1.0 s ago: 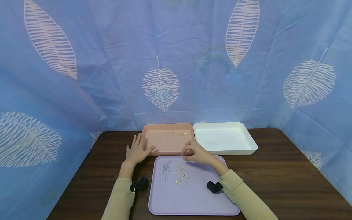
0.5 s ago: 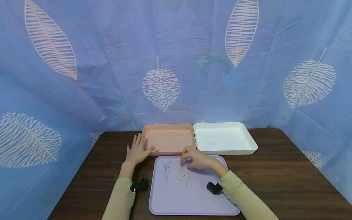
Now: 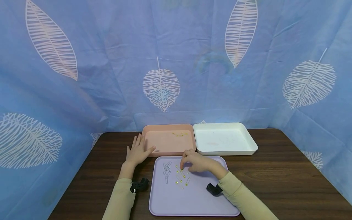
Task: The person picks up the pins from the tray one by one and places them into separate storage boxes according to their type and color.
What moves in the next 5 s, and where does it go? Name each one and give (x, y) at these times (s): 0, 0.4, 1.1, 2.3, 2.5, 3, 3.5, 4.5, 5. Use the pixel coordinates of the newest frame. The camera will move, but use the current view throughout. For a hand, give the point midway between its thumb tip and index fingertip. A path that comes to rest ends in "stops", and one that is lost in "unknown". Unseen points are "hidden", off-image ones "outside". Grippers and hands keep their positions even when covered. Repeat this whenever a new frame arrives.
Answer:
gold safety pin: (182, 170) (185, 170) (187, 171) (183, 146) (181, 143) (179, 138) (180, 136) (178, 139) (178, 139)
right hand: (189, 170) (192, 171) (195, 170) (187, 144) (185, 141) (184, 136) (186, 135) (186, 136) (185, 142)

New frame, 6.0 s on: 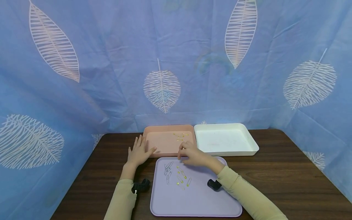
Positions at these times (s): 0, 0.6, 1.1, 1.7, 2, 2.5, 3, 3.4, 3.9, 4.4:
gold safety pin: (179, 168) (178, 168) (181, 169) (181, 167) (180, 161) (178, 149) (176, 144) (177, 142) (175, 146) (175, 146)
right hand: (185, 161) (184, 168) (187, 168) (188, 166) (186, 160) (182, 147) (180, 141) stops

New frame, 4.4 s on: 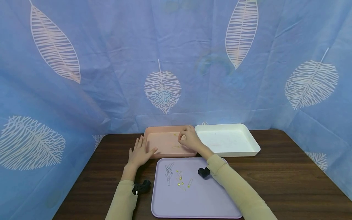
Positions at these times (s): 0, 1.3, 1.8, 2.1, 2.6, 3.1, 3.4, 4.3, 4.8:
gold safety pin: (181, 175) (181, 175) (181, 175) (181, 175) (181, 177) (182, 176) (182, 172) (182, 154) (184, 148)
right hand: (183, 141) (185, 162) (185, 171) (186, 174) (188, 175) (190, 174) (189, 171) (187, 155) (191, 147)

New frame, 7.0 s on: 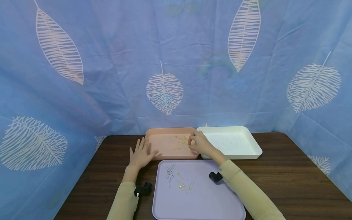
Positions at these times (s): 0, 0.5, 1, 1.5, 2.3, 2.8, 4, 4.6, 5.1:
gold safety pin: (180, 175) (180, 175) (180, 175) (180, 175) (182, 176) (182, 177) (179, 160) (180, 154) (183, 152)
right hand: (193, 146) (192, 154) (187, 163) (184, 171) (186, 175) (188, 175) (184, 159) (185, 153) (188, 151)

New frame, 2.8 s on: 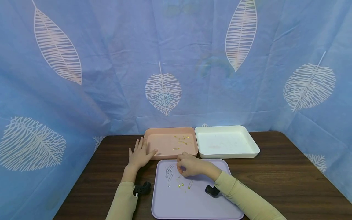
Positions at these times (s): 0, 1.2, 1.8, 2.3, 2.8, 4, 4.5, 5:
gold safety pin: (180, 176) (178, 159) (178, 154) (181, 151) stops
right hand: (187, 175) (183, 158) (183, 153) (187, 151) (190, 153) (192, 165) (193, 175) (196, 182)

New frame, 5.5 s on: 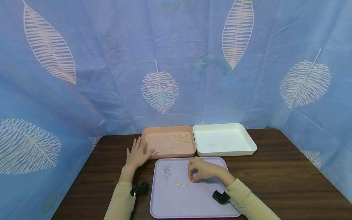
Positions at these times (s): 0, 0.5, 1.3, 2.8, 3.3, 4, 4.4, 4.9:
gold safety pin: (188, 183) (188, 183) (192, 174) (189, 146) (188, 142) (186, 138) stops
right hand: (196, 182) (198, 182) (200, 172) (195, 144) (194, 141) (193, 136) stops

